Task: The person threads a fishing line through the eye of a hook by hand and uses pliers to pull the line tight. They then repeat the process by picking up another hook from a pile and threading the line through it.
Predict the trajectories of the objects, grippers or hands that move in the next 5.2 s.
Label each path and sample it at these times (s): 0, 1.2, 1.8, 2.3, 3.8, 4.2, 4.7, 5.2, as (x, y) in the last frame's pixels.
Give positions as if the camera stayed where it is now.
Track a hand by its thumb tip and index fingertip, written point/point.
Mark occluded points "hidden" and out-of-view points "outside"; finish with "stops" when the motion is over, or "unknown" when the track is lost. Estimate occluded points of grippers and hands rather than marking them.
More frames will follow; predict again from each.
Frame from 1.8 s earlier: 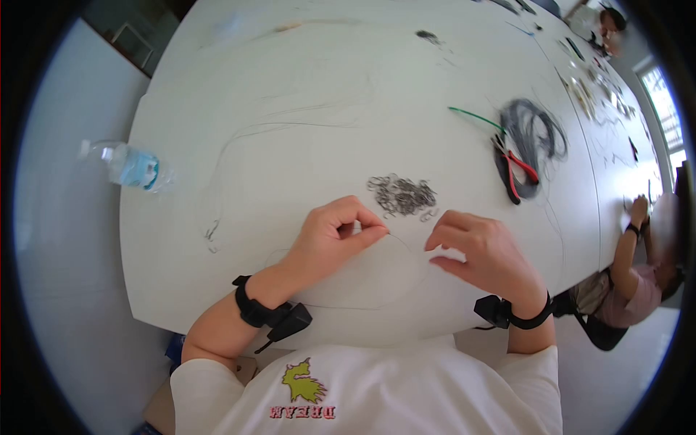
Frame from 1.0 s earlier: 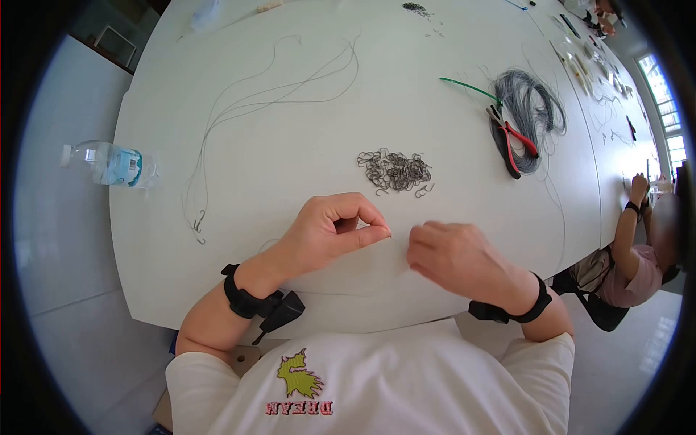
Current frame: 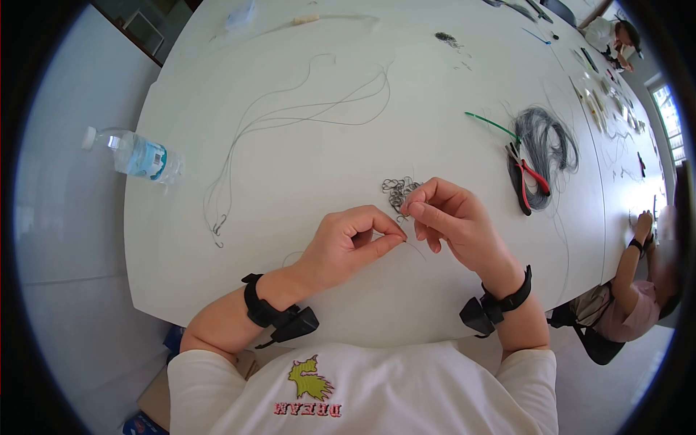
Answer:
thin gray fishing line strand: (414, 249) (412, 236) (359, 264) (360, 265) (360, 270) stops
small metal fishing hook: (400, 216) (404, 217) (394, 233) stops
left hand: (388, 241)/(393, 240) (379, 229)/(384, 229) (378, 232)/(385, 230) (381, 235)/(389, 230) (380, 234)/(381, 237) (380, 235)/(379, 240) (381, 229)/(383, 235) (386, 237)/(387, 234)
right hand: (413, 207)/(407, 210) (422, 221)/(420, 215) (421, 228)/(428, 223) (423, 227)/(427, 222) (418, 236)/(420, 230) (409, 240)/(417, 232) stops

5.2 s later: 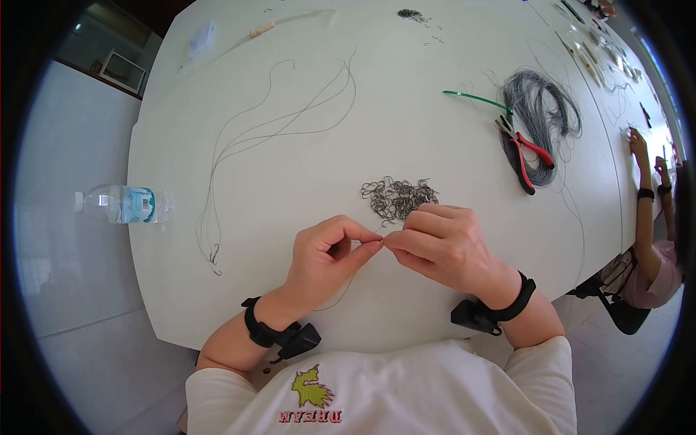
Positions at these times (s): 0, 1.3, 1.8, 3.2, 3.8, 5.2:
thin gray fishing line strand: (347, 288) (348, 291) (358, 292) (355, 285) (358, 300) (350, 288)
small metal fishing hook: (382, 241) (374, 233) (363, 225) (375, 239) stops
left hand: (371, 246)/(371, 244) (365, 239)/(361, 240) (356, 228)/(354, 228) (365, 240)/(360, 239) (362, 245)/(361, 240) (369, 234)/(367, 230)
right hand: (397, 246)/(401, 244) (401, 243)/(396, 228) (396, 234)/(404, 226) (388, 243)/(392, 245) (376, 244)/(383, 242) (390, 250)/(385, 256)

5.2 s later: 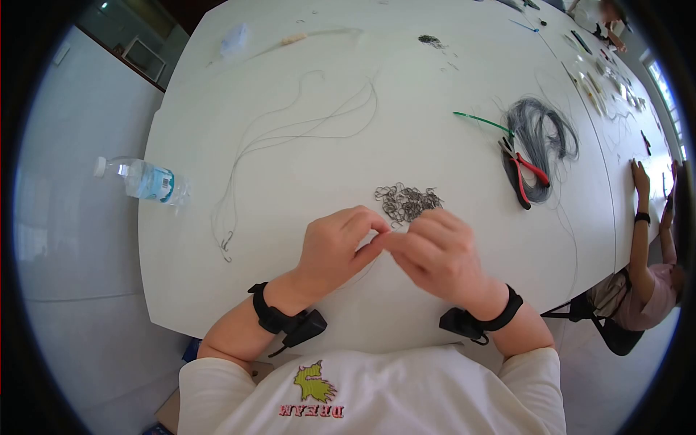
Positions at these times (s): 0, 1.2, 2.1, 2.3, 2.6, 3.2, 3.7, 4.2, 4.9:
thin gray fishing line strand: (360, 277) (367, 283) (394, 284) (395, 286) (388, 289) (385, 290) (389, 304) (388, 297) (392, 290)
small metal fishing hook: (386, 235) (383, 236) (354, 208) (368, 218) (373, 218) (378, 222) (375, 217) (381, 226) (392, 236)
left hand: (380, 230)/(379, 226) (372, 239)/(375, 240) (346, 212)/(343, 209) (360, 220)/(357, 217) (364, 221)/(362, 218) (374, 224)/(367, 224) (367, 220)/(363, 219) (370, 226)/(369, 226) (383, 238)/(381, 235)
right hand: (399, 244)/(395, 246) (388, 239)/(389, 236) (421, 246)/(412, 173) (411, 226)/(414, 195) (386, 240)/(391, 233) (388, 242)/(392, 239) (389, 240)/(395, 238) (387, 241)/(396, 240) (400, 226)/(407, 227)

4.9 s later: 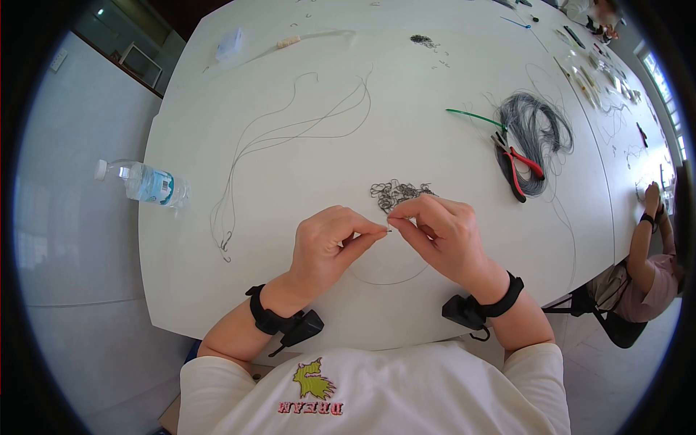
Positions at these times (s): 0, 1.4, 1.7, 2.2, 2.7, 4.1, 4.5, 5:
thin gray fishing line strand: (388, 284) (387, 285) (387, 285) (393, 288) (398, 294) (400, 273) (393, 272) (402, 272)
small metal fishing hook: (387, 231) (374, 220) (371, 218) (367, 213) (371, 216) (363, 209) (362, 208) (368, 211)
left hand: (378, 233)/(376, 230) (362, 225)/(359, 223) (359, 224)/(357, 222) (359, 219)/(355, 217) (364, 219)/(359, 219) (354, 212)/(352, 214) (357, 211)/(352, 213) (361, 216)/(357, 216)
right hand: (394, 220)/(401, 220) (409, 217)/(413, 216) (400, 238)/(404, 238) (404, 217)/(410, 213) (393, 226)/(391, 204) (429, 198)/(438, 199) (426, 227)/(434, 231) (422, 214)/(426, 200)

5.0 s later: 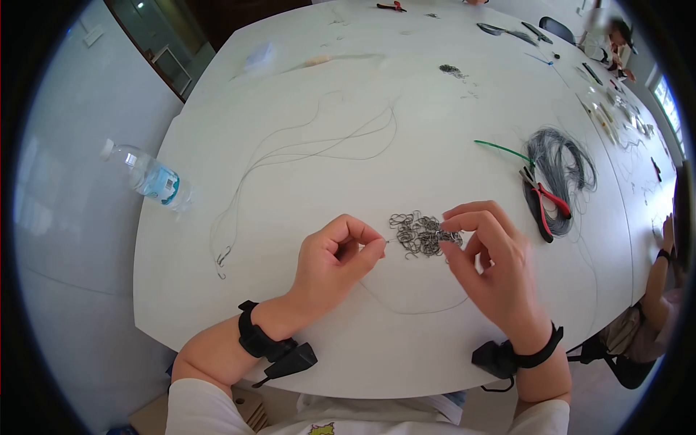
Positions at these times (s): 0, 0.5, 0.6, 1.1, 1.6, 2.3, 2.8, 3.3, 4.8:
thin gray fishing line strand: (418, 313) (413, 325) (413, 326) (416, 326) (413, 320) (469, 319) (432, 324) (427, 322) (426, 320)
small metal fishing hook: (386, 241) (402, 262) (401, 262) (391, 252) (390, 255) (435, 266) (426, 231) (423, 221) (425, 228)
left hand: (378, 246)/(372, 245) (390, 266)/(387, 264) (392, 265)/(388, 263) (385, 253)/(381, 254) (382, 257)/(375, 257) (427, 269)/(422, 266) (421, 230)/(413, 228) (416, 222)/(410, 220) (421, 230)/(413, 225)
right hand: (448, 248)/(455, 231) (420, 264)/(427, 257) (420, 263)/(427, 261) (415, 268)/(426, 246) (426, 272)/(435, 269) (439, 248)/(437, 253) (435, 251)/(441, 255) (428, 257)/(435, 257) (459, 249)/(473, 245)

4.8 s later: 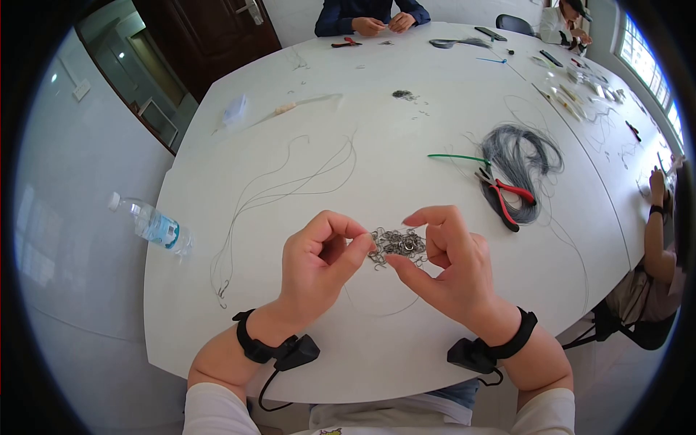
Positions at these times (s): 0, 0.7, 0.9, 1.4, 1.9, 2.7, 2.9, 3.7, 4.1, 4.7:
thin gray fishing line strand: (386, 314) (384, 314) (383, 314) (391, 291) (383, 299) (383, 294) (379, 287) (395, 283) (397, 288) (392, 270)
small metal fishing hook: (371, 237) (373, 240) (372, 238) (378, 241) (382, 248) (370, 234) (367, 232) (386, 264) stops
left hand: (368, 239)/(361, 237) (367, 241)/(361, 241) (364, 240)/(359, 239) (369, 244)/(363, 242) (373, 251)/(371, 249) (363, 239)/(359, 238) (361, 238)/(355, 238) (373, 262)/(376, 258) stops
right hand: (404, 249)/(413, 244) (404, 248)/(409, 248) (402, 253)/(406, 253) (404, 246)/(412, 240) (401, 247)/(401, 251) (392, 257)/(403, 224) (397, 258)/(405, 239) (402, 251)/(407, 246) (398, 251)/(404, 246) (390, 253)/(394, 256)

